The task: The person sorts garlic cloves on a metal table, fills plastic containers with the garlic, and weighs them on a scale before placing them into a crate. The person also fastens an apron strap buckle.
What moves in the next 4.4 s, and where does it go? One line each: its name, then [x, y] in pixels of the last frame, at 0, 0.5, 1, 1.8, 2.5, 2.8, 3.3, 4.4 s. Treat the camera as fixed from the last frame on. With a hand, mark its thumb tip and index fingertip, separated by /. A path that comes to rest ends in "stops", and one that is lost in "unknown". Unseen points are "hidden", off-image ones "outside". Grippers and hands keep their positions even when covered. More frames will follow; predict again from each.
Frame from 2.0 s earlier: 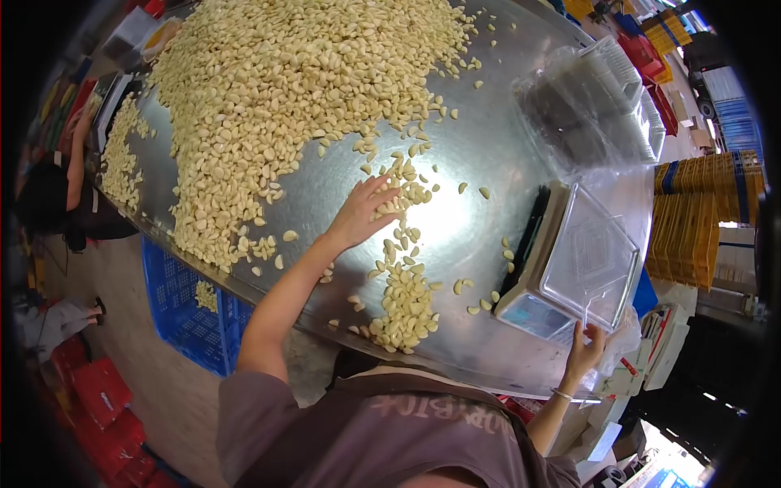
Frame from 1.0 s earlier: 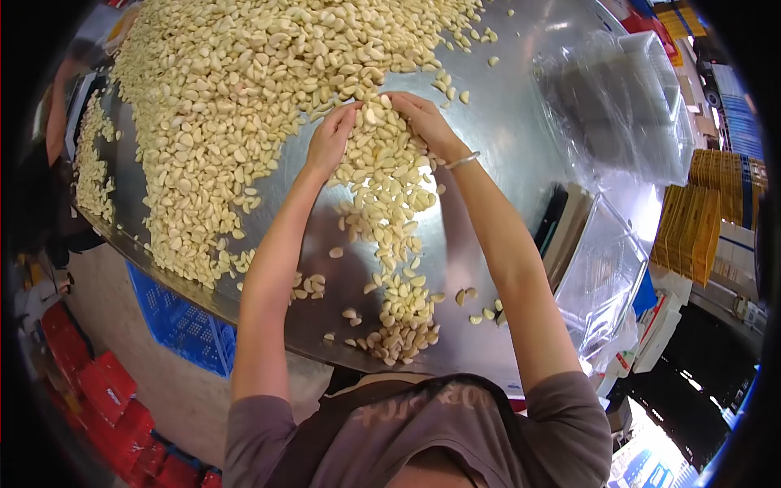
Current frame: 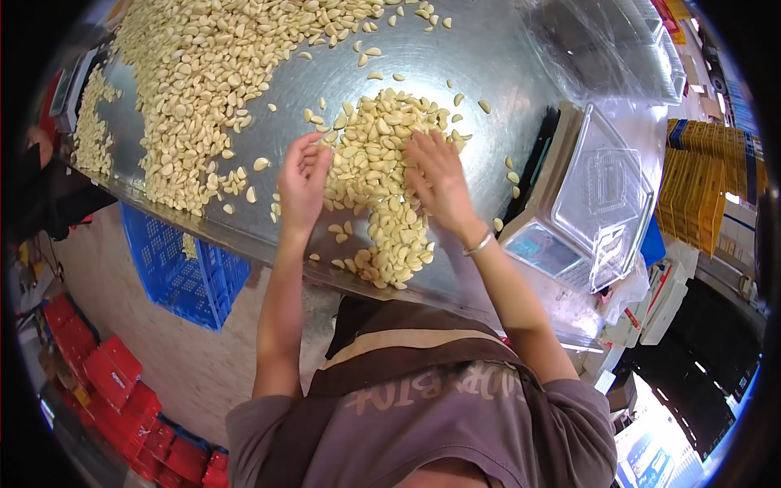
peeled garlic clove: hidden hidden hidden [253, 166] [303, 158] [158, 221] hidden hidden
left hand: [326, 150]/[325, 145] [282, 176]/[295, 174] [350, 141]/[344, 130] [242, 158]/[252, 157] [304, 164]/[297, 162] [156, 225]/[153, 226] [152, 224]/[133, 231] [308, 188]/[316, 188]
right hand: [408, 173]/[410, 142] [357, 234]/[346, 195] [377, 203]/[372, 166] [379, 210]/[377, 174] [352, 225]/[343, 187] [346, 150]/[350, 109] [383, 187]/[384, 159] [369, 180]/[369, 154]

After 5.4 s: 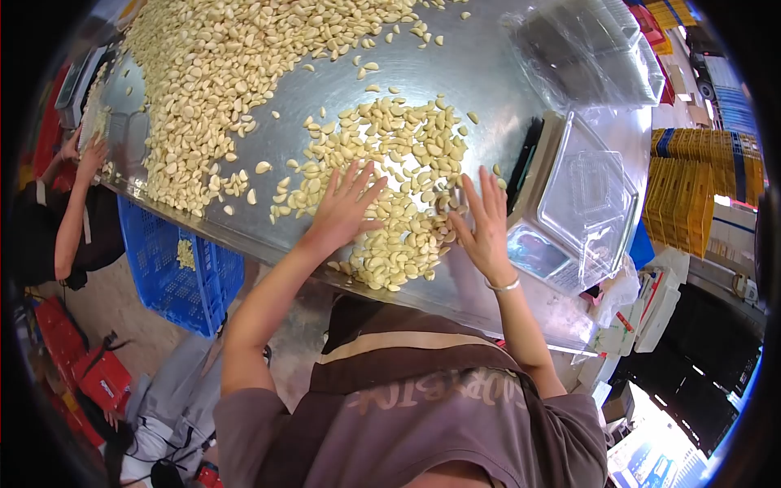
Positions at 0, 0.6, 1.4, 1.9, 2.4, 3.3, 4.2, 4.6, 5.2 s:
small pile of peeled garlic cloves: [384, 185] [389, 190] [373, 187] [382, 180] [384, 178] [374, 181] [377, 186] [378, 180] [370, 178]
left hand: [382, 223]/[386, 179] [400, 163]/[400, 158] [204, 216]/[198, 202] [393, 202]/[393, 191] [382, 198]/[382, 194] [229, 197]/[227, 194] [397, 161]/[405, 136] [378, 189]/[381, 162] [357, 183]/[360, 172]
right hand: [453, 215]/[464, 178] [568, 230]/[580, 218] [404, 223]/[408, 189] [384, 270]/[363, 263] [407, 251]/[402, 238] [435, 223]/[436, 212] [445, 149]/[452, 134] [454, 150]/[456, 141] [436, 163]/[434, 157]

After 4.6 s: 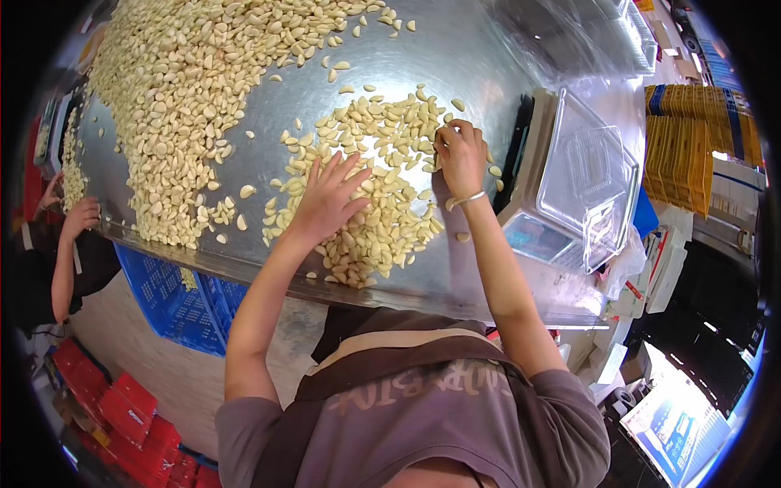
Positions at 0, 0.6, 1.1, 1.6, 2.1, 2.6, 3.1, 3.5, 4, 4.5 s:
few peeled garlic cloves: hidden [344, 195] [319, 247] [300, 294] [335, 299] hidden hidden hidden hidden hidden
left hand: [366, 200]/[366, 170] [342, 201]/[344, 188] [335, 241]/[366, 241] [288, 272]/[299, 282] [323, 277]/[345, 274] [167, 304]/[171, 308] [219, 263]/[215, 257] [291, 238]/[289, 232] [292, 222]/[290, 222] [154, 267]/[147, 259]
right hand: [441, 144]/[442, 135] [424, 162]/[421, 156] [353, 272]/[349, 262] [382, 231]/[392, 223] [382, 246]/[383, 237] [398, 301]/[394, 285] [463, 322]/[460, 306] [475, 338]/[473, 326] [483, 343]/[482, 332] [505, 346]/[504, 335]

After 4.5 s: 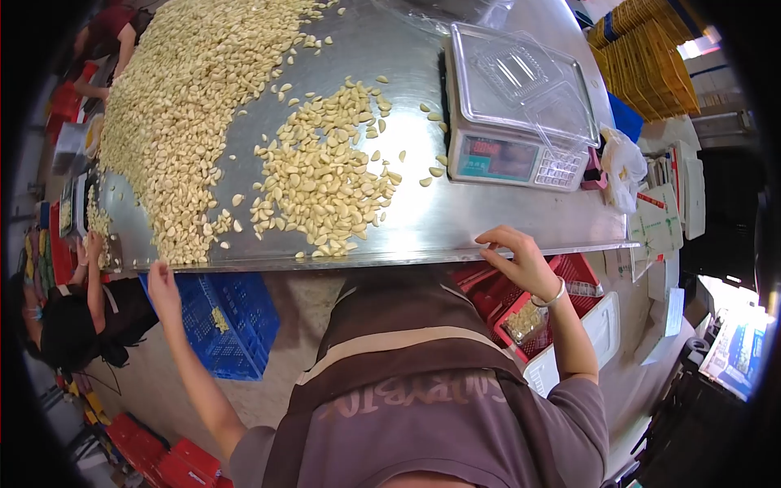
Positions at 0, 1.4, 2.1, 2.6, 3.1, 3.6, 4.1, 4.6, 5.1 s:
small pile of peeled garlic cloves: [323, 168] [332, 169] [318, 181] [318, 181] [304, 166] stops
left hand: [169, 272]/[163, 265] [287, 167]/[272, 147] [171, 228]/[170, 229] [225, 145]/[217, 137] [325, 219]/[315, 190] [254, 219]/[251, 210] [274, 187]/[269, 166] [259, 206]/[257, 203] [238, 203]/[232, 201]
right hand: [487, 254]/[481, 243] [514, 110]/[508, 100] [286, 84]/[283, 83] [216, 120]/[220, 135] [309, 162]/[294, 138] [348, 141]/[337, 122] [314, 160]/[302, 135] [327, 179]/[315, 156] [327, 177]/[316, 155]

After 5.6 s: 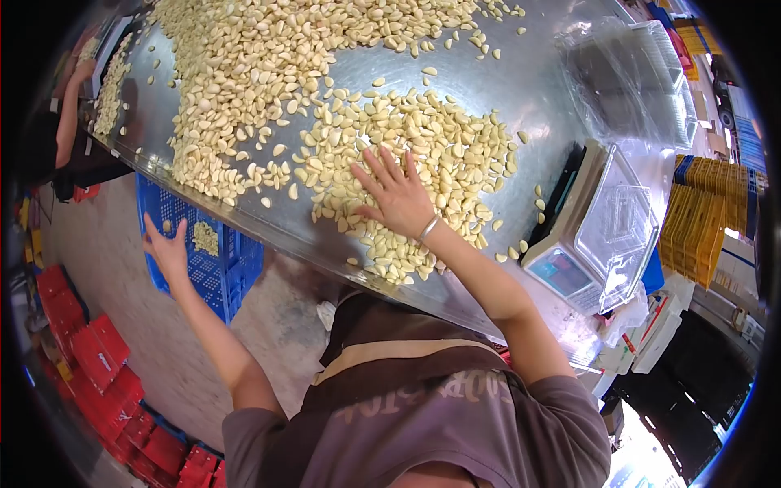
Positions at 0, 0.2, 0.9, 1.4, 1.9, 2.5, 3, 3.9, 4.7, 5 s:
small pile of peeled garlic cloves: [403, 177] [402, 176] [404, 179] [400, 181] [406, 178] [411, 180] [408, 177] [408, 177] [426, 183] [424, 186]
peeled garlic clove: hidden hidden hidden hidden hidden [380, 162] [367, 175] hidden hidden hidden
left hand: [172, 222]/[147, 215] [249, 174]/[238, 161] [200, 169]/[193, 163] [288, 159]/[286, 151] [427, 207]/[419, 165] [375, 169]/[377, 154] [360, 176]/[367, 161] [173, 241]/[177, 231] [414, 232]/[433, 193] [419, 121]/[412, 91]
right hand: [356, 211]/[353, 166] [374, 231]/[366, 189] [430, 197]/[448, 157] [416, 158]/[416, 152] [450, 180]/[453, 169] [447, 191]/[451, 180] [403, 165]/[402, 164] [369, 192]/[362, 170] [642, 214]/[653, 206] [601, 252]/[616, 241]

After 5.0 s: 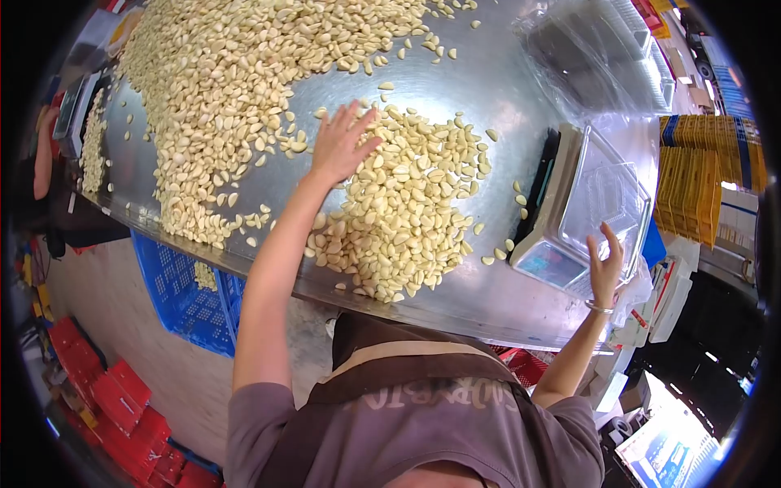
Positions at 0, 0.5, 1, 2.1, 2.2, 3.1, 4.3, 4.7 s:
clear plastic clamshell container: [610, 213] [601, 131] [482, 58] [460, 60] stops
small pile of peeled garlic cloves: [400, 201] [409, 206] [416, 204] [398, 211] [398, 211] [396, 218] [421, 224] [421, 224]
handful of peeled garlic cloves: hidden hidden hidden hidden hidden [377, 190] [463, 62] [458, 64]
peeled garlic clove: hidden hidden hidden [370, 194] [327, 211] hidden hidden hidden
left hand: [381, 140]/[370, 111] [439, 142]/[444, 131] [438, 137]/[436, 133] [290, 216]/[286, 197] [327, 213]/[329, 198] [339, 190]/[343, 176] [443, 24]/[453, 37] [417, 49]/[417, 34]
right hand: [589, 239]/[603, 226] [600, 192]/[603, 182] [499, 87]/[489, 75] [373, 201]/[374, 191] [342, 224]/[338, 210] [400, 170]/[393, 162] [492, 51]/[478, 50] [484, 73]/[485, 63]

